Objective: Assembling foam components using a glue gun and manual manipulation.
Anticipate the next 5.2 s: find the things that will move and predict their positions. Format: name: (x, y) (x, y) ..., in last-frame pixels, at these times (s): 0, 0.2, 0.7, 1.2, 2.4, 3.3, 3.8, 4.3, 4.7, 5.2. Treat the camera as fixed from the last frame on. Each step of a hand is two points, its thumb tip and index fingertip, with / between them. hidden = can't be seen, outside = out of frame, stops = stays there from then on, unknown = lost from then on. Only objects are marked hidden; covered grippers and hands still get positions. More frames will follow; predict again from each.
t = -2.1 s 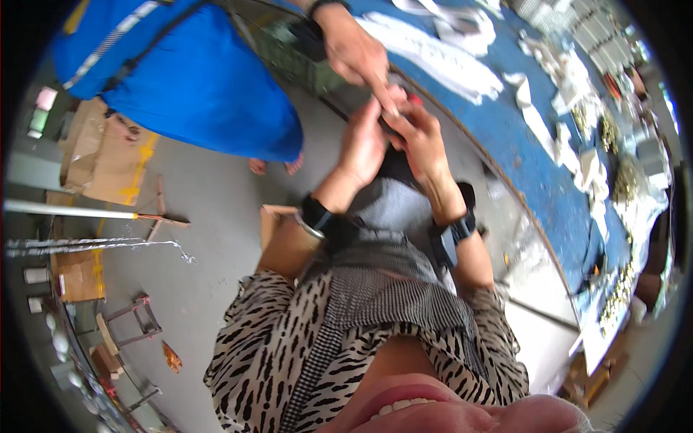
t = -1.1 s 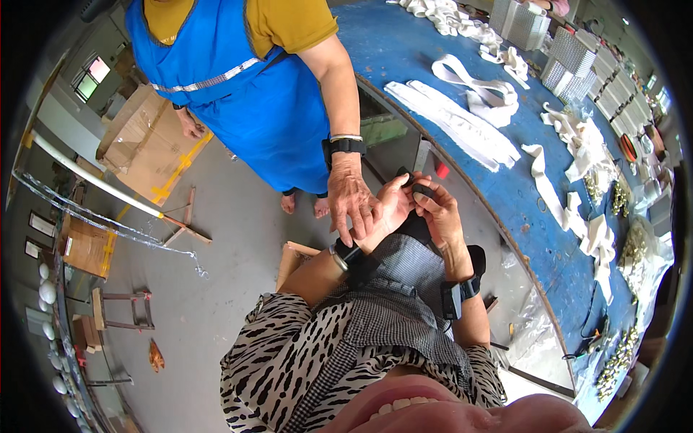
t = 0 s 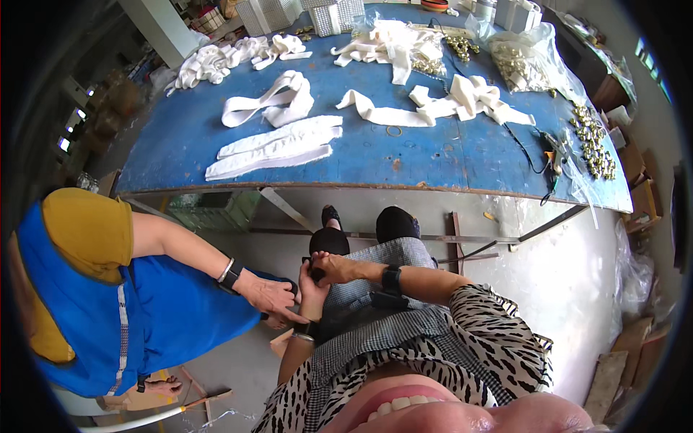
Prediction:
small dark gray plastic device: (306, 263) (307, 260) (306, 260) (305, 261) (282, 249) (206, 268) (203, 269) (190, 265) hidden hidden
small dark gray plastic device: (317, 274) (318, 273) (318, 274) (318, 274) (308, 244) (218, 257) (206, 260) (194, 258) hidden hidden
left hand: (305, 261)/(316, 255) (303, 260)/(315, 251) (297, 264)/(312, 251) (299, 260)/(315, 254) (278, 251)/(291, 240) (206, 273)/(215, 256) (207, 265)/(210, 250) (194, 265)/(198, 252) (185, 264)/(186, 245) (125, 263)/(136, 250)
right hand: (322, 286)/(319, 270) (321, 287)/(317, 269) (321, 284)/(314, 269) (320, 285)/(317, 270) (312, 259)/(304, 242) (228, 276)/(209, 252) (228, 279)/(207, 253) (262, 248)/(249, 227) (294, 177)/(290, 161) (358, 93)/(346, 97)

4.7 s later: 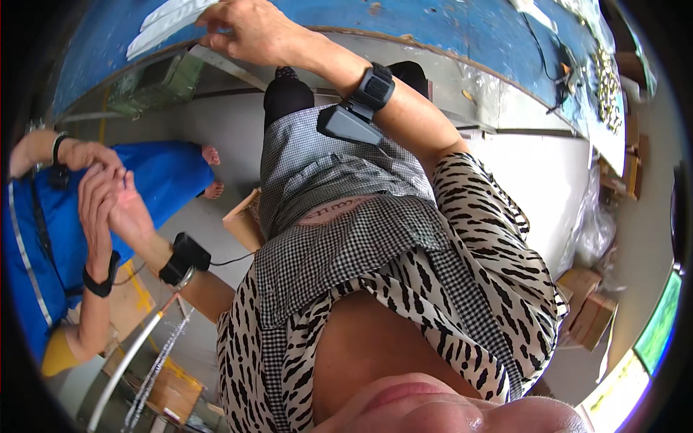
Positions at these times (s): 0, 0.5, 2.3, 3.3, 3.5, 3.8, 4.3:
left hand: (103, 192)/(101, 167) (54, 225)/(58, 203) unknown
right hand: (205, 44)/(200, 25) outside (600, 62)/outside (392, 33)/(397, 35) (384, 37)/(390, 39) stops

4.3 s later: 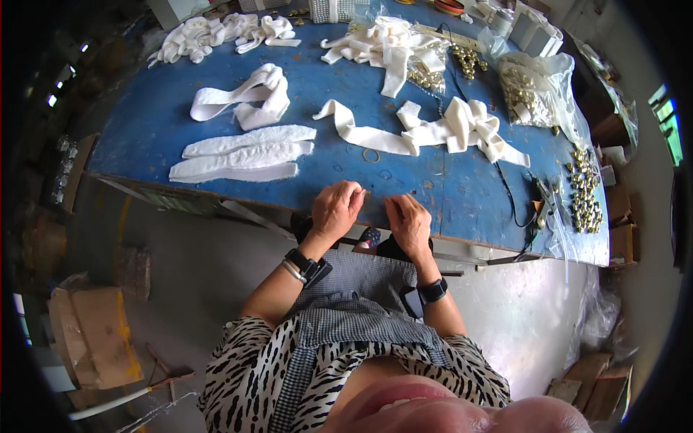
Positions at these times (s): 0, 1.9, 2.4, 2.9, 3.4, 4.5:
left hand: (361, 191)/(356, 191) (362, 189)/(358, 188) (361, 189)/(357, 188) (361, 189)/(358, 186) (353, 186)/(350, 186) outside

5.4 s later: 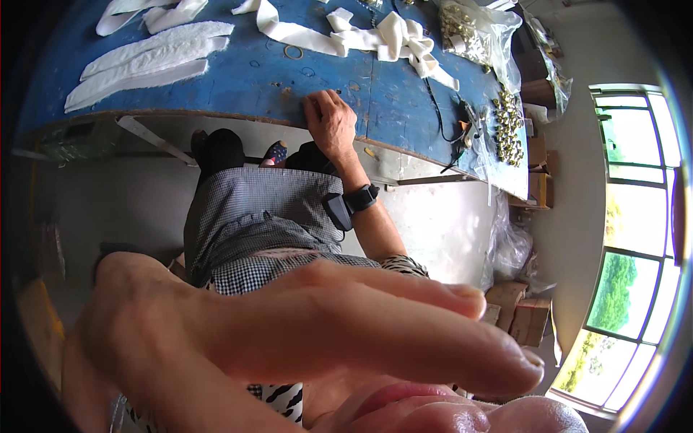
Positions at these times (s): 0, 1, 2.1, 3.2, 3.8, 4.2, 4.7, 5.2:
left hand: outside/(386, 394) (395, 414)/(382, 375) (123, 359)/outside unknown

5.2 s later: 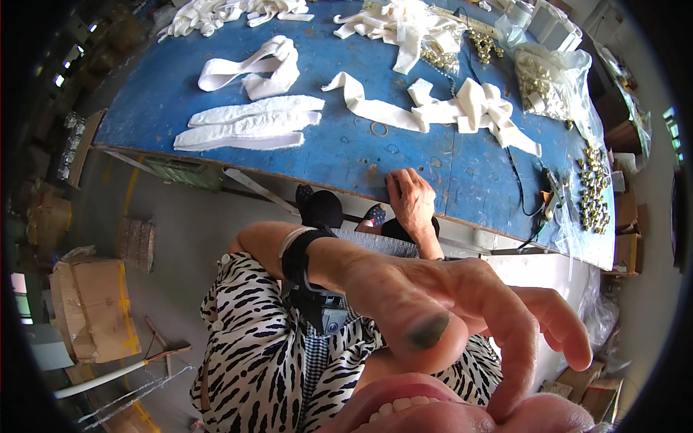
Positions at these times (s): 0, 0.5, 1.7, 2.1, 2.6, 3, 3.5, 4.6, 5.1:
left hand: (424, 337)/(484, 418) (430, 287)/(498, 396) (467, 319)/(495, 367) (447, 202)/(442, 223) (386, 161)/(384, 168) (378, 161)/(371, 165) (378, 159)/(371, 163) (377, 157)/(369, 160) (373, 154)/(371, 153)

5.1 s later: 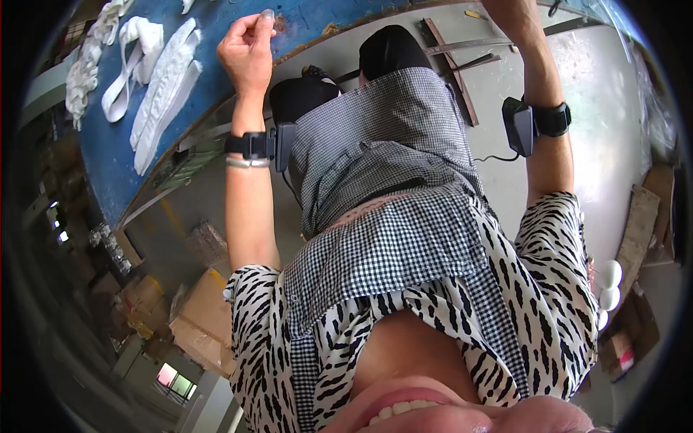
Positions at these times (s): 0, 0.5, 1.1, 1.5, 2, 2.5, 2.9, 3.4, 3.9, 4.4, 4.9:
left hand: (268, 16)/(269, 17) (237, 55)/(237, 45) (290, 89)/(248, 50) (300, 67)/(267, 28) (320, 83)/(279, 44) (302, 83)/(257, 53) (291, 81)/(240, 57) (146, 124)/(165, 87) (88, 192)/(86, 131) (104, 251)/(109, 160) (246, 202)/(238, 121)
right hand: outside outside (449, 14)/outside (428, 21)/outside (428, 19)/outside (412, 30)/outside (407, 25)/outside (398, 19)/outside unknown

